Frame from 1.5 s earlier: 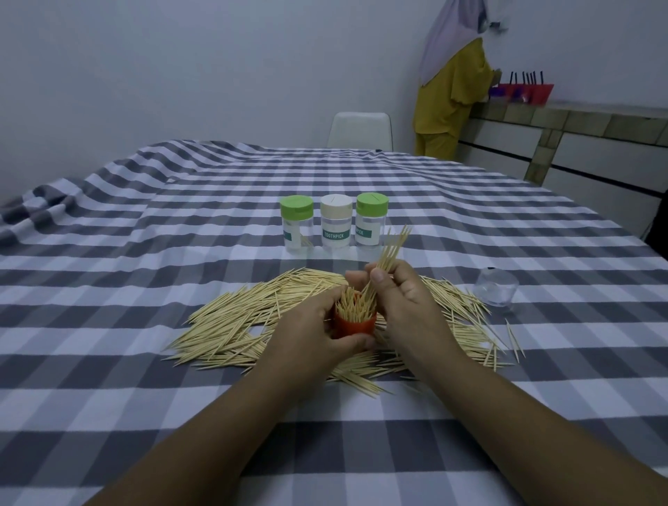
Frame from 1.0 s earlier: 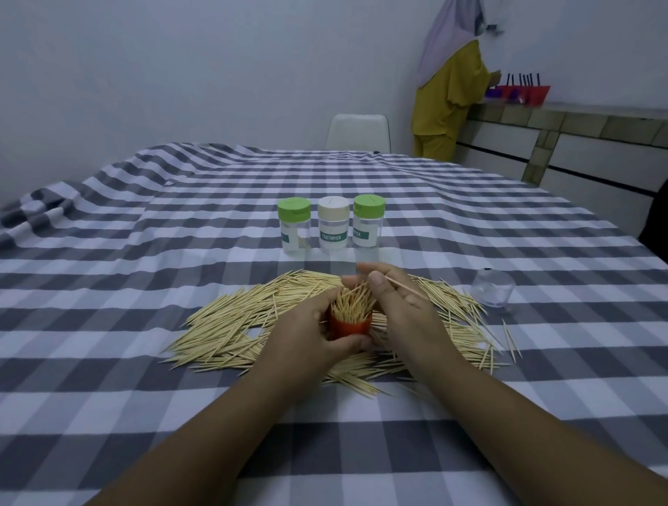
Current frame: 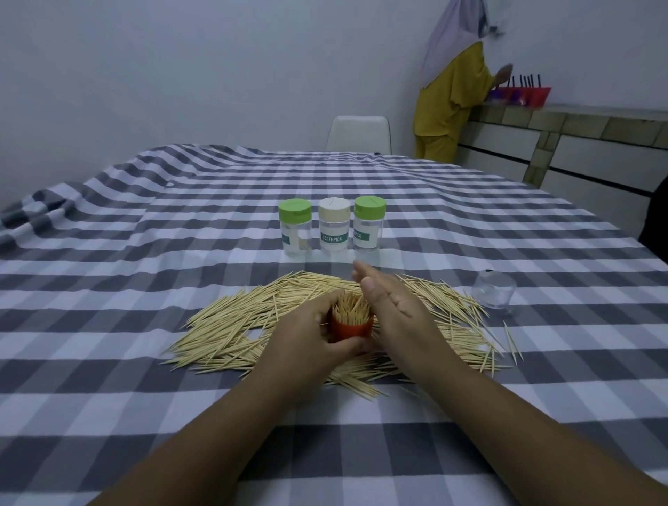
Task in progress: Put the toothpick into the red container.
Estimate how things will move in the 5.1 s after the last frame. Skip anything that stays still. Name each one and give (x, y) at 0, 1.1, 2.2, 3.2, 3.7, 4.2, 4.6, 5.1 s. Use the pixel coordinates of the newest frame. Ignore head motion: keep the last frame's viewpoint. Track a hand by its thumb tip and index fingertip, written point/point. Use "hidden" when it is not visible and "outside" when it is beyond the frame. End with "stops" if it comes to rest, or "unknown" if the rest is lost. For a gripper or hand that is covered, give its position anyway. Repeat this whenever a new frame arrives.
bunch of toothpicks: hidden hidden (404, 284) (362, 296) hidden hidden hidden hidden
left hand: (372, 343)/(355, 284) (370, 346)/(342, 281) (371, 345)/(343, 280) (375, 347)/(351, 283) (369, 342)/(365, 297) (367, 342)/(365, 299) (361, 338)/(368, 303) (376, 346)/(357, 288)
right hand: (361, 278)/(347, 259) (426, 291)/(427, 279) (398, 270)/(388, 274) (377, 267)/(361, 255) (346, 296)/(336, 273) (348, 303)/(337, 280) (342, 305)/(333, 296) (351, 288)/(349, 292)

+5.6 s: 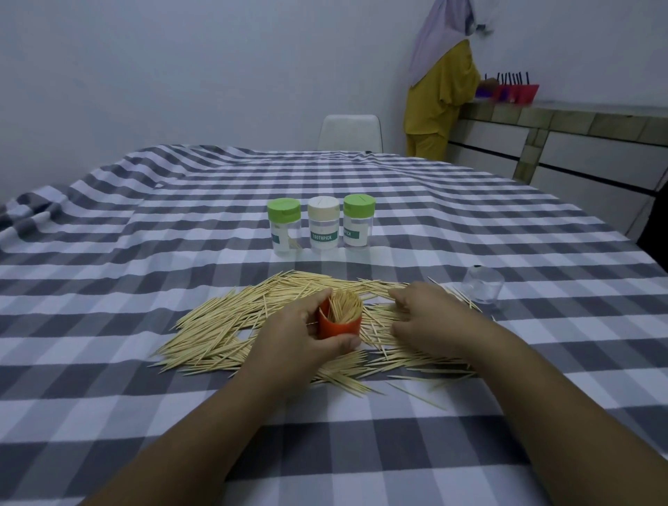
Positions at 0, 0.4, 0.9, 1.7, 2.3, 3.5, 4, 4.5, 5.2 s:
red toothpick container: (339, 326) (339, 326) (339, 326) (339, 326) (340, 326) (324, 330) (328, 327) (337, 326) (337, 325)
bunch of toothpicks: hidden hidden hidden (395, 266) (353, 280) (340, 302) hidden hidden hidden
left hand: (360, 343)/(330, 278) (362, 344)/(330, 279) (359, 343)/(330, 278) (360, 343)/(331, 277) (369, 346)/(338, 281) (350, 335)/(345, 303) (351, 339)/(351, 311) (361, 343)/(353, 288) (361, 344)/(337, 277)
right hand: (392, 319)/(386, 300) (374, 316)/(364, 298) (397, 305)/(390, 313) (393, 251)/(383, 251) (353, 264)/(339, 270) (315, 303)/(307, 275) (331, 289)/(311, 275) (340, 287)/(331, 259) (370, 284)/(350, 267)

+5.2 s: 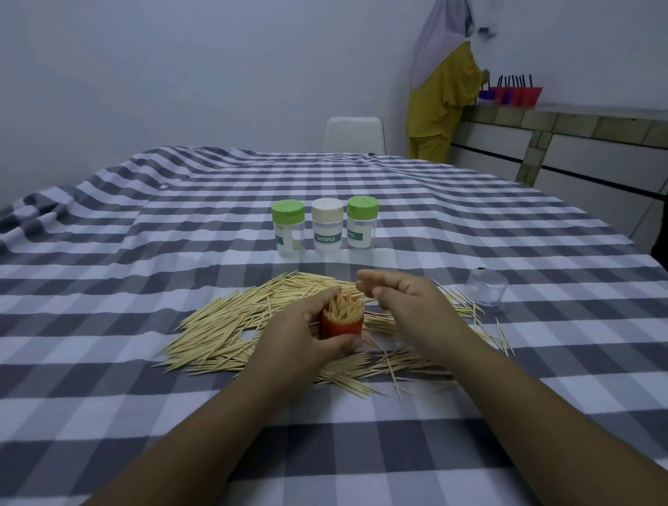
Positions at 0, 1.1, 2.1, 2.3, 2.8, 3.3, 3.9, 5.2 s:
clear plastic cap: (486, 287) (486, 287) (486, 287) (486, 287) (486, 287) (486, 287) (456, 267) (365, 292)
bunch of toothpicks: hidden hidden (352, 288) (347, 303) hidden hidden hidden hidden
left hand: (365, 345)/(341, 278) (361, 344)/(338, 279) (366, 348)/(346, 283) (365, 347)/(345, 283) (363, 343)/(347, 283) (363, 343)/(337, 274) (366, 343)/(338, 276) (362, 331)/(343, 278)
right hand: (374, 285)/(354, 269) (394, 290)/(384, 292) (350, 285)/(338, 286) (354, 276)/(349, 244) (350, 285)/(332, 261) (421, 274)/(425, 256) (443, 259)/(459, 229) (363, 276)/(357, 278)

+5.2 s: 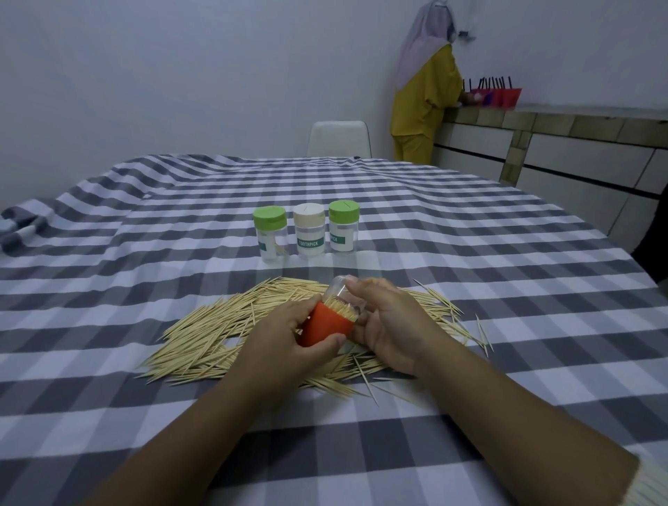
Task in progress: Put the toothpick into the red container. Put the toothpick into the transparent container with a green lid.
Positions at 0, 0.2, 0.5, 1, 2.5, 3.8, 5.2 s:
red toothpick container: (328, 324) (327, 323) (326, 323) (325, 323) (372, 253) (372, 233) (372, 233)
clear plastic cap: (344, 295) (345, 293) (340, 295) (339, 291) (379, 225) (374, 210) (374, 210)
transparent toothpick container: (342, 237) (342, 237) (342, 237) (342, 237) (342, 237) (359, 264) (345, 302)
green lid: (344, 211) (344, 211) (344, 211) (344, 211) (344, 211) (356, 228) (349, 276)
left hand: (343, 333)/(324, 282) (341, 333)/(324, 283) (341, 330)/(324, 287) (339, 328)/(323, 287) (363, 247)/(341, 203) (378, 255)/(355, 202) (362, 317)/(344, 270)
right hand: (342, 279)/(339, 282) (344, 278)/(344, 282) (338, 285)/(349, 285) (344, 290)/(347, 282) (365, 245)/(380, 213) (379, 237)/(372, 222) (338, 286)/(341, 248)

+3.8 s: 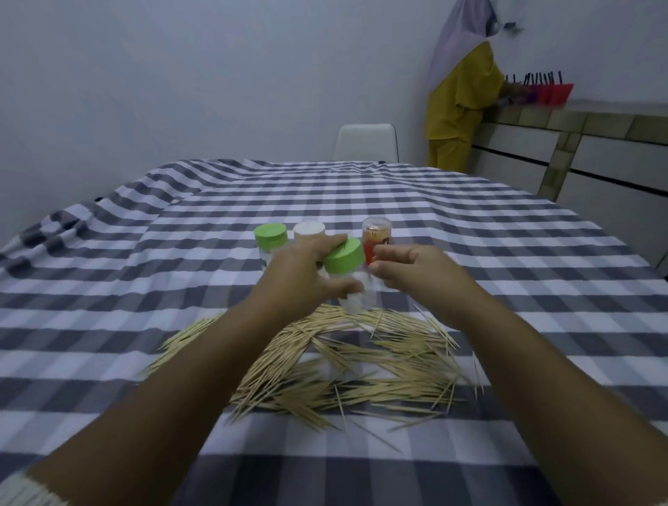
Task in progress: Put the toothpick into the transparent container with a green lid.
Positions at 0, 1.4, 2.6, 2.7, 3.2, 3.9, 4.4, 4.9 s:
transparent toothpick container: (352, 288) (336, 325) stops
green lid: (343, 256) (335, 304) (456, 304) (460, 306) (456, 311) stops
left hand: (364, 285)/(347, 228) (348, 344)/(335, 294) (353, 341)/(336, 285) (352, 341)/(335, 285) (348, 344)/(332, 285) stops
right hand: (367, 266)/(365, 248) (323, 313)/(332, 272) (445, 299)/(463, 282) (451, 305)/(469, 290) (413, 322)/(407, 309) (399, 321)/(398, 307) (404, 337)/(401, 330) (376, 290)/(367, 300)

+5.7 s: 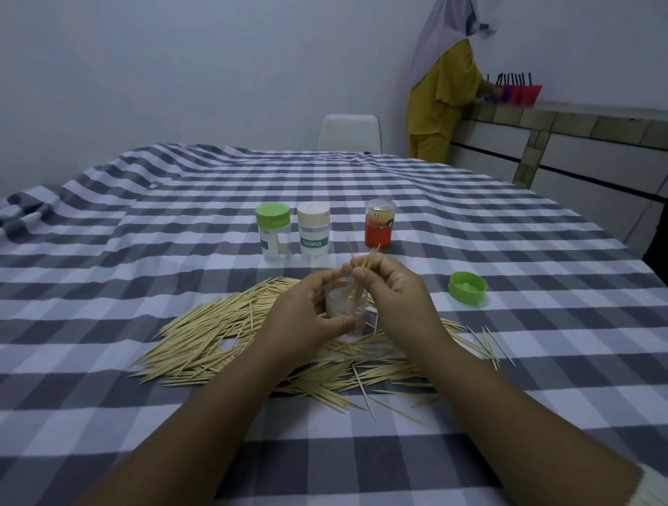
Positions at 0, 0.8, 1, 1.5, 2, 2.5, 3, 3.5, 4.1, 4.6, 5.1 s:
bunch of toothpicks: (363, 278) (351, 304) (350, 307) (351, 304) (350, 304) hidden hidden hidden hidden hidden hidden
bunch of toothpicks: hidden hidden hidden (390, 274) (379, 239) (348, 300) hidden hidden hidden hidden hidden
bunch of toothpicks: hidden hidden hidden hidden hidden hidden hidden hidden (389, 266) (371, 263) (350, 298)
right hand: (355, 267)/(346, 263) (389, 308)/(392, 305) (405, 313)/(399, 303) (389, 274)/(381, 285) (376, 241)/(362, 240) (362, 271)/(346, 258) (420, 336)/(414, 314) (422, 325)/(422, 324) (386, 265)/(375, 271) (368, 254)/(356, 255) (368, 257)/(353, 259)

